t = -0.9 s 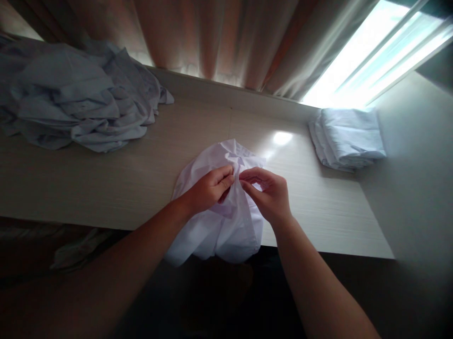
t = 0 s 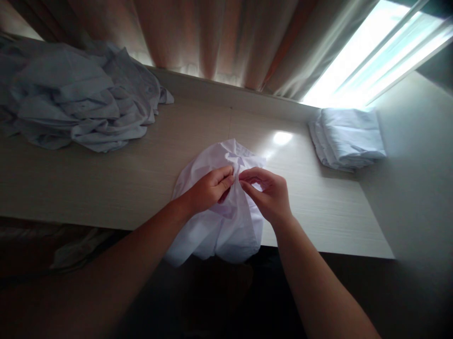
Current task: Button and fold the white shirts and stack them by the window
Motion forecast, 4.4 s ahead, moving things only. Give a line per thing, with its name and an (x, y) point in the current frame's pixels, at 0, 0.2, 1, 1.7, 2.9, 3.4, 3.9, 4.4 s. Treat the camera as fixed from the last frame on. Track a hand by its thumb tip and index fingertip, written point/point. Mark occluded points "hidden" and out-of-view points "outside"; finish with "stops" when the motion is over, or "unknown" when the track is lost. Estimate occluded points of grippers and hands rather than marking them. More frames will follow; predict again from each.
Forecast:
right hand: (241, 183)/(239, 180) (240, 183)/(239, 180) (240, 184)/(238, 180) (241, 187)/(239, 182) (238, 187)/(238, 184) (235, 183)/(238, 187) (238, 178)/(242, 183) (236, 180)/(242, 188)

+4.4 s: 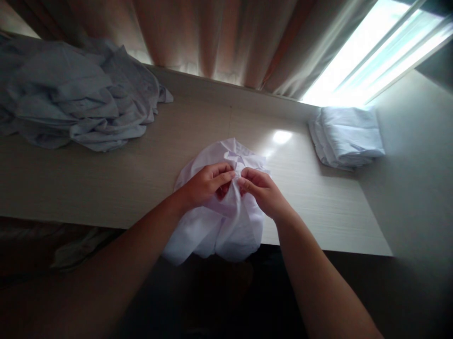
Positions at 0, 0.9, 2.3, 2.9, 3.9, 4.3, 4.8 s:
left hand: (237, 175)/(232, 184) (236, 170)/(227, 180) (231, 162)/(224, 171) (229, 179)/(221, 179) (246, 182)/(236, 186) (236, 176)/(230, 182) (234, 171)/(226, 172)
right hand: (236, 179)/(243, 187) (235, 184)/(242, 193) (235, 183)/(233, 187) (256, 164)/(252, 162) (259, 161)/(253, 157) (254, 184)/(255, 190) (250, 170)/(255, 176)

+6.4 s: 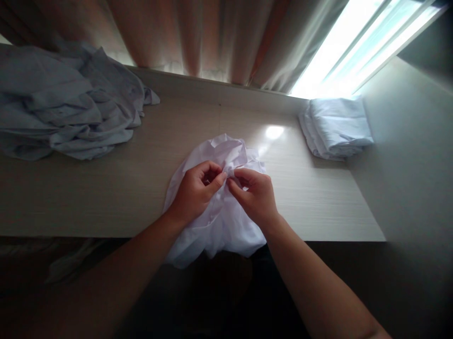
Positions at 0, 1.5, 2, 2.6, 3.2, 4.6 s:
right hand: (229, 182)/(231, 189) (231, 177)/(231, 172) stops

